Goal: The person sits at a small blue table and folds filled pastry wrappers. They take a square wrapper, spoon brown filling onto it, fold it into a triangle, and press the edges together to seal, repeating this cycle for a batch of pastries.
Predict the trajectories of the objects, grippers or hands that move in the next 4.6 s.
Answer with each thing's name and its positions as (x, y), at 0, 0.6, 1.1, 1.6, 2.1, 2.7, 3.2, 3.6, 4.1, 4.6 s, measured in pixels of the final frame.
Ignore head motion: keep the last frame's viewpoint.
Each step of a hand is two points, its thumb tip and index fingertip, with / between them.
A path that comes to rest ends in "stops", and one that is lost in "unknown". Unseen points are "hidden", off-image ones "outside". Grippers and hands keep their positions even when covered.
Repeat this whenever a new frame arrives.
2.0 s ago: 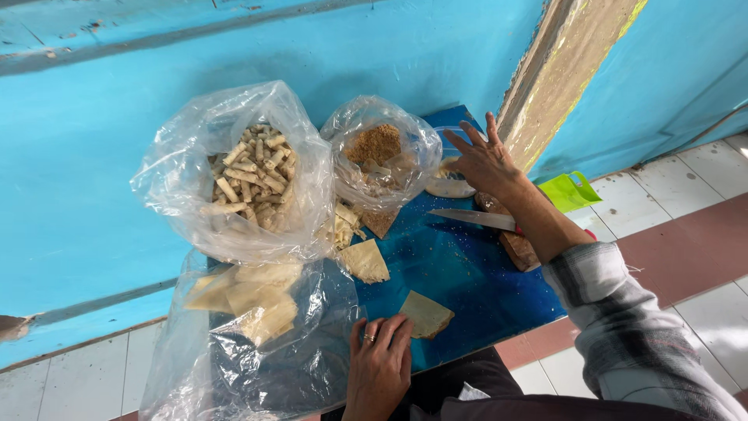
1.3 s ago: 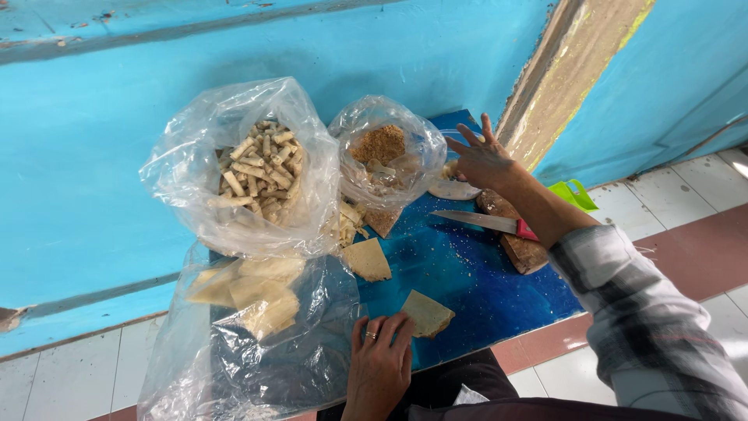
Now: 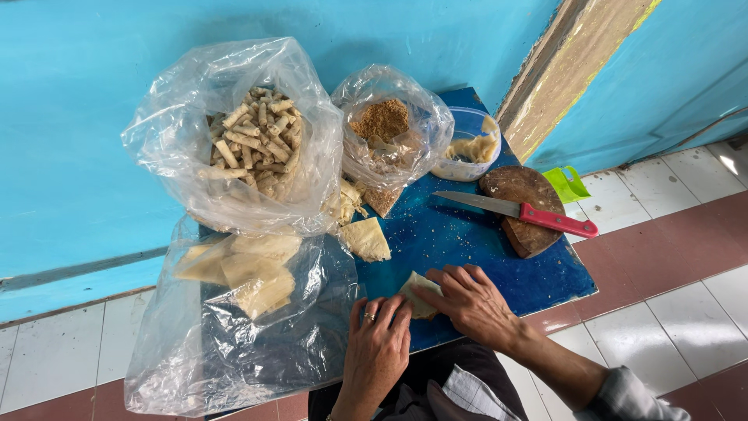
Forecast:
small plastic spoon: hidden hidden hidden hidden (398, 132) (429, 254) (421, 290) (421, 293) (421, 296) (429, 296)
left hand: (407, 328)/(408, 304) (410, 326)/(409, 304) (411, 327)/(413, 306) (416, 329)/(418, 308) (410, 325)/(413, 304) (397, 307)/(400, 293) (399, 309)/(394, 272) (400, 307)/(395, 274) (401, 307)/(395, 277) (408, 309)/(406, 294)
right hand: (450, 303)/(417, 289) (466, 283)/(443, 274) (400, 141)/(403, 143) (386, 122)/(382, 121) (425, 131)/(418, 127) (469, 238)/(461, 241) (455, 289)/(446, 285) (454, 299)/(445, 290) (453, 310)/(445, 299) (469, 309)/(460, 305)

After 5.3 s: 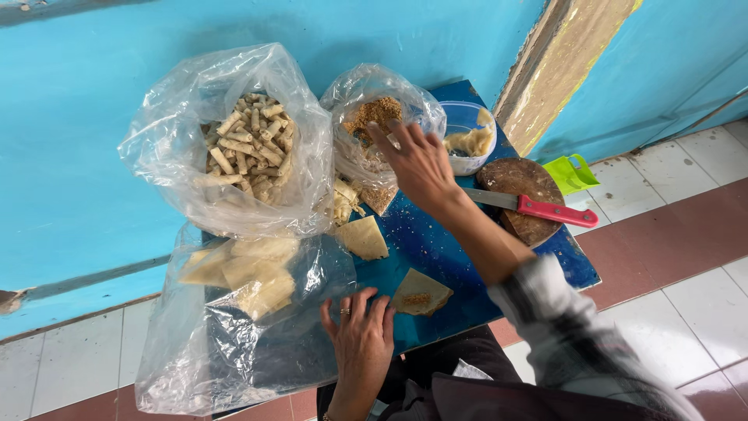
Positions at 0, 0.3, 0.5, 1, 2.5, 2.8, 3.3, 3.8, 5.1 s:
pale pastry wrapper: (420, 294) (420, 294) (421, 293) (419, 292) (412, 286) (416, 284) (414, 281) (419, 284) (406, 262)
left hand: (393, 310)/(386, 302) (395, 308)/(389, 308) (392, 304)/(388, 304) (415, 316)/(410, 300) (402, 302)/(404, 293) (404, 299)/(403, 297) (404, 302)/(405, 292) (404, 299)/(405, 288) (406, 282)/(400, 255)
right hand: (407, 156)/(379, 129) (447, 294)/(458, 283) (442, 297)/(449, 288) (425, 317)/(428, 298) (411, 299)/(415, 293) (415, 310)/(417, 298) (415, 305)/(417, 289) (425, 298)/(422, 281) (419, 275)/(411, 256)

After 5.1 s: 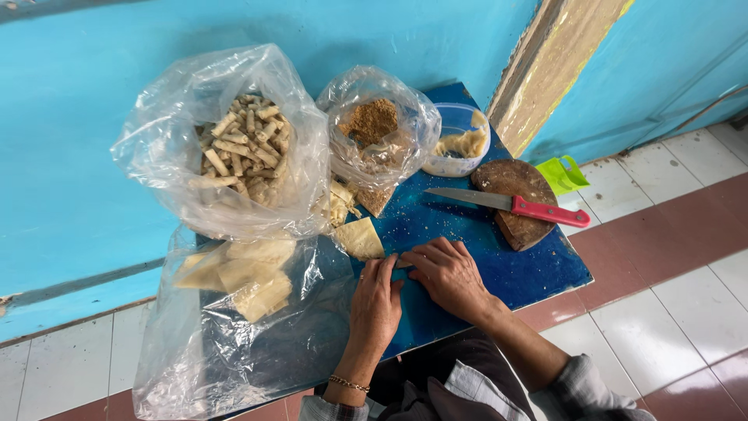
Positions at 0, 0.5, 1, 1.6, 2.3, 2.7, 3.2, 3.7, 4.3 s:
thin lacy pastry wrapper: (359, 239) (359, 239) (359, 239) (357, 231) (358, 202) (395, 259) (420, 288) stops
left hand: (401, 282)/(394, 255) (378, 267)/(388, 249) (340, 272)/(341, 249) (350, 260)/(361, 249) (378, 270)/(366, 248) (363, 270)/(365, 252) (392, 313)/(394, 297) (397, 325)/(398, 308) (398, 319)/(399, 304)
right hand: (413, 274)/(405, 256) (392, 238)/(389, 229) (371, 241)/(369, 224) (367, 232)/(366, 229) (364, 193)/(363, 191) (415, 260)/(404, 258) (457, 223)/(456, 200) (438, 190)/(450, 157) (442, 212)/(443, 188)

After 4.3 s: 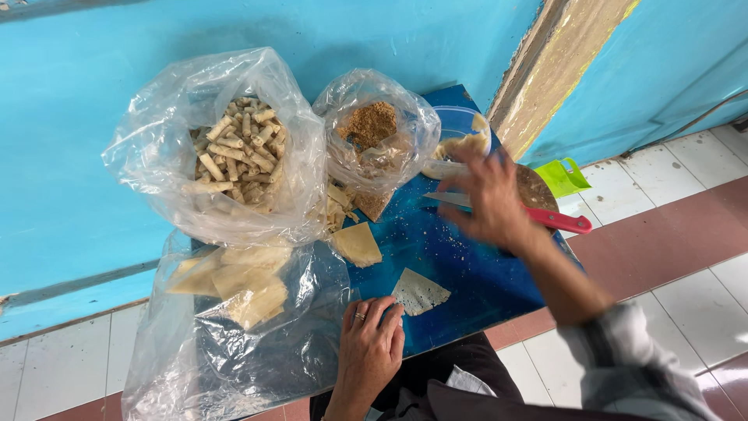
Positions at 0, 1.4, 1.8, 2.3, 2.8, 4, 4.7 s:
left hand: (398, 323)/(399, 308) (404, 324)/(402, 309) (405, 324)/(404, 309) (408, 326)/(407, 312) (412, 326)/(413, 314) (385, 294)/(381, 279) (403, 296)/(398, 287)
right hand: (443, 215)/(443, 191) (442, 281)/(417, 277) (450, 277)/(421, 270) (443, 216)/(433, 199) (386, 138)/(387, 146) (455, 276)/(451, 272) (446, 282)/(440, 276)

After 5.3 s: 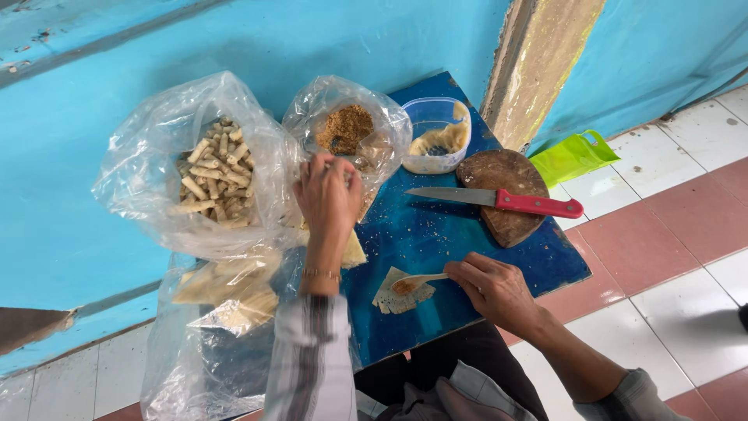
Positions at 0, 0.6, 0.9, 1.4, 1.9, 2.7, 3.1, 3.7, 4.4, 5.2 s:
small plastic spoon: (417, 282) (417, 284) (421, 286) (433, 283) (389, 142) (349, 145) stops
thin lacy pastry wrapper: (401, 292) (401, 292) (401, 292) (401, 292) (401, 292) (414, 287) (417, 287) (413, 286) (405, 279) (400, 283)
left hand: (358, 175)/(351, 173) (363, 257)/(363, 249) (385, 303)/(379, 298) (396, 307)/(388, 303) (406, 306)/(393, 299) (411, 300)/(401, 286) (417, 302)/(409, 281) (422, 304)/(420, 293) (415, 291)/(411, 285) (411, 293)/(407, 286)
right hand: (453, 277)/(448, 272) (459, 291)/(447, 277) (463, 292)/(448, 277) (484, 292)/(471, 282) (428, 151)/(410, 135) (445, 289)/(457, 274) (449, 286)/(463, 276) (431, 303)/(437, 283) (420, 289)/(420, 282) (411, 286)/(414, 277)

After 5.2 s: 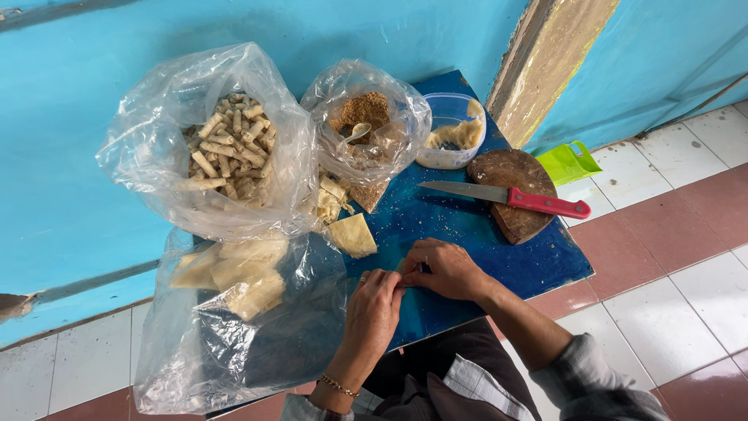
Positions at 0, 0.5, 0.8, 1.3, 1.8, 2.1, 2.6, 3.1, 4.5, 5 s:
pale yellow pastry wrapper: (352, 236) (352, 236) (352, 236) (352, 236) (352, 236) (352, 236) (352, 236) (352, 236) (365, 222) (356, 226)
left hand: (404, 289)/(400, 282) (401, 281)/(396, 279) (405, 286)/(402, 280) (403, 288)/(398, 278) (403, 283)/(400, 275) (403, 280)/(401, 273) (403, 279)/(402, 273) (404, 273)/(400, 264) (358, 290)/(358, 286) (367, 258)/(364, 237)
right hand: (404, 282)/(407, 273) (409, 289)/(409, 281) (406, 281)/(411, 276) (408, 283)/(408, 277) (411, 283)/(412, 273) (412, 282)/(412, 266) (415, 278)/(414, 265) (418, 277)/(406, 261) (374, 227)/(375, 220) (370, 220)/(368, 213)

